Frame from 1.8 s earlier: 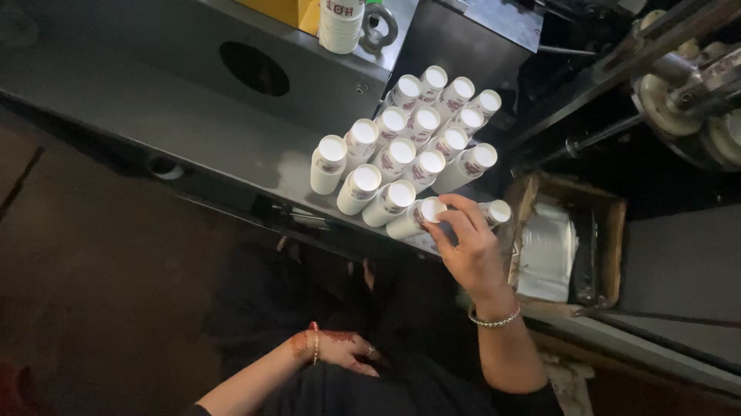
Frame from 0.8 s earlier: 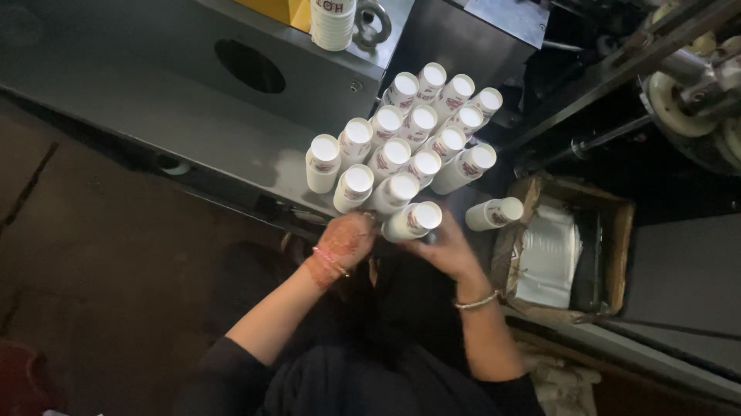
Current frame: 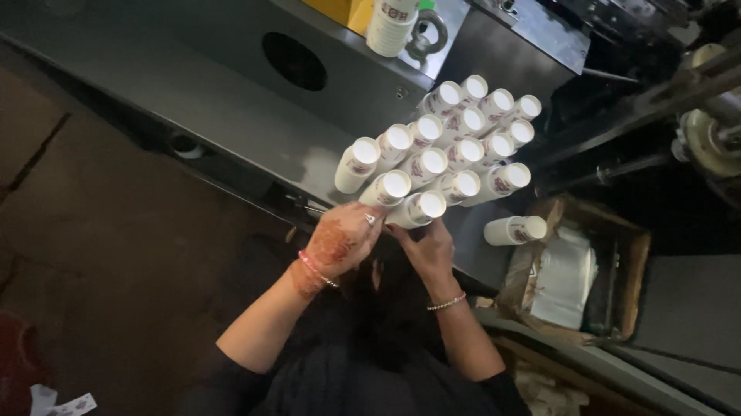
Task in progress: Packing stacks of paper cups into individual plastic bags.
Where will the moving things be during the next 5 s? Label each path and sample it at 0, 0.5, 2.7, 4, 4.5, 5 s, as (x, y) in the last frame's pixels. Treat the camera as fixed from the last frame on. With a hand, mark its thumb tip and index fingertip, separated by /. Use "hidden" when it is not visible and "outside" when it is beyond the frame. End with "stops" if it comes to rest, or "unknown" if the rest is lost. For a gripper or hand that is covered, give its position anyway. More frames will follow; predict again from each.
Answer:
white printed paper cup stack: hidden hidden hidden (469, 223) (465, 218) (515, 216)
left hand: (381, 220)/(379, 220) (402, 202)/(400, 196) (456, 245)/(453, 242) (426, 243)/(422, 237) (442, 234)/(438, 239) (456, 231)/(446, 251)
right hand: (392, 227)/(415, 207) (399, 228)/(423, 203) outside (468, 237)/(486, 203) (463, 234)/(477, 200) (506, 225)/(534, 197)

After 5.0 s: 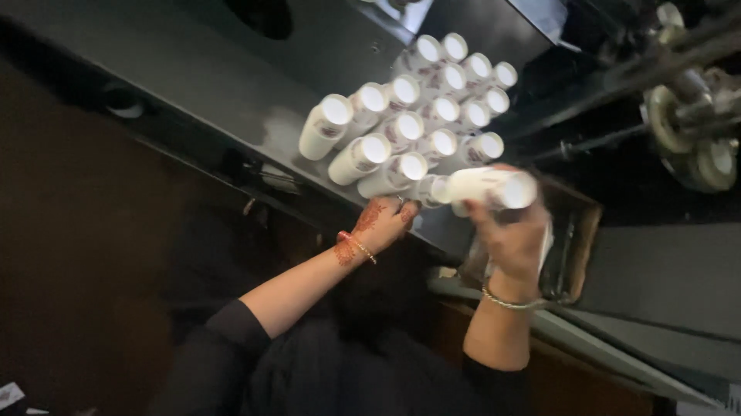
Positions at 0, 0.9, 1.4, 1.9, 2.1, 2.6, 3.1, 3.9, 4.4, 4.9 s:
white printed paper cup stack: (477, 188) (409, 192) (413, 193) (416, 185) stops
clear plastic bag: hidden hidden hidden hidden (530, 223) (525, 266) (438, 260) (401, 263) (403, 280) (420, 287)
left hand: (419, 205)/(407, 225) (384, 209)/(382, 215) (408, 208)/(401, 220) (382, 232)/(374, 240) (372, 237)/(365, 247) (434, 240)/(420, 241) (417, 223)/(410, 234) (400, 251)/(410, 244) (403, 251)/(402, 257) (417, 276)/(416, 272)
right hand: (468, 198)/(496, 171) (407, 207)/(420, 180) (425, 202)/(431, 191) (533, 209)/(532, 196) (508, 224)/(509, 213) (544, 254)/(537, 248) (461, 238)/(457, 233) (465, 232)/(470, 223) (437, 262)/(424, 266) (421, 245)/(419, 246)

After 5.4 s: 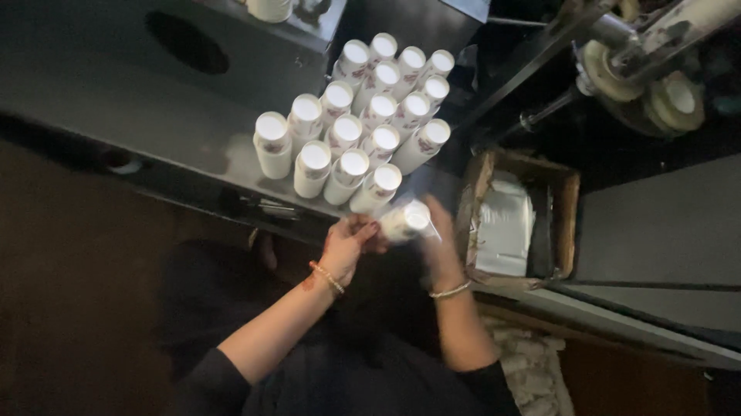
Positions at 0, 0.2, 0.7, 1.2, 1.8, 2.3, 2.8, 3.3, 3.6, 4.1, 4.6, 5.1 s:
paper cup stack, short at first: (404, 221) (396, 258) (396, 310) (454, 301) hidden hidden hidden hidden hidden hidden hidden hidden
white printed paper cup stack: (423, 143) (423, 143) (423, 143) (423, 143) (423, 143) (423, 143) (422, 134) (403, 206) (405, 203) (405, 203) (405, 203) (392, 265)
clear plastic bag: (408, 221) (396, 258) (395, 308) (453, 300) hidden hidden hidden hidden hidden hidden hidden hidden
clear plastic bag: hidden hidden hidden hidden (507, 198) (465, 266) (386, 273) (387, 273) (399, 273) (405, 288) (435, 240) (392, 270)
left hand: (375, 224)/(377, 221) (375, 236)/(376, 234) (407, 260)/(411, 247) (418, 287)/(418, 273) (368, 243)/(364, 247) (425, 246)/(428, 237) (388, 259)/(373, 263) (379, 272)/(384, 269) (387, 266)/(402, 251) (395, 266)/(391, 275) (402, 212)/(407, 212) (376, 230)/(376, 224)
right hand: (410, 210)/(409, 208) (406, 223)/(408, 216) (437, 247)/(434, 244) (474, 315)/(481, 304) (485, 216)/(484, 210) (482, 273)/(480, 270) (440, 148)/(450, 140) (419, 216)/(432, 203) (401, 263)/(400, 251) (403, 262)/(405, 262) (446, 196)/(443, 196) (403, 221)/(405, 214)

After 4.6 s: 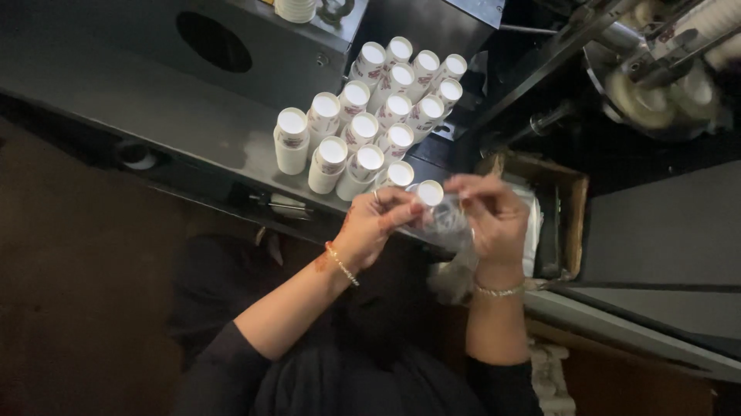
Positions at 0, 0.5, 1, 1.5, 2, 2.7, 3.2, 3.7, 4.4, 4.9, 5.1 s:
white printed paper cup stack: (426, 198) (401, 264) (401, 288) (469, 303) hidden hidden hidden hidden hidden hidden hidden
clear plastic bag: (447, 237) (400, 270) (401, 287) (465, 304) hidden hidden hidden hidden hidden hidden hidden
left hand: (415, 209)/(420, 209) (384, 230)/(385, 225) (417, 271)/(420, 242) (403, 246)/(407, 240) (437, 205)/(445, 191) (445, 212)/(434, 181) stops
right hand: (460, 194)/(456, 193) (413, 221)/(415, 215) (440, 232)/(439, 228) (484, 312)/(489, 299) (445, 208)/(445, 187) (430, 205)/(445, 181) stops

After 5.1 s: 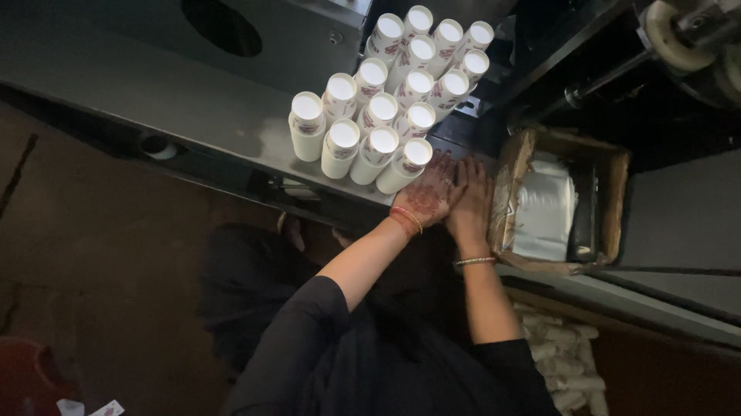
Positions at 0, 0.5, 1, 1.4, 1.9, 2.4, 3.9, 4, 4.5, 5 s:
left hand: (459, 192)/(453, 162) (453, 191)/(449, 163) (449, 188)/(453, 160) (443, 188)/(451, 158) (452, 187)/(450, 157) (451, 187)/(450, 157) stops

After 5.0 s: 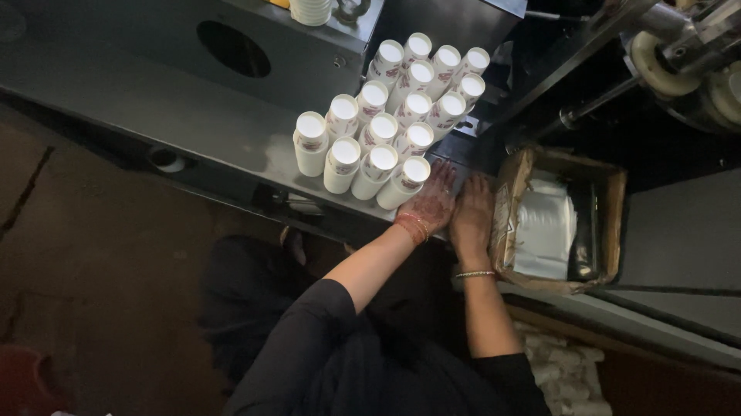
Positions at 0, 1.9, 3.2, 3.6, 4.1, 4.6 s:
left hand: (451, 199)/(452, 171) (431, 181)/(430, 173) (450, 186)/(450, 156) (450, 186)/(449, 157) (446, 191)/(447, 164) (446, 194)/(447, 174)
right hand: (458, 199)/(468, 179) (455, 185)/(463, 164) (456, 186)/(469, 166) (456, 184)/(468, 166) (456, 189)/(465, 170) (458, 190)/(465, 182)

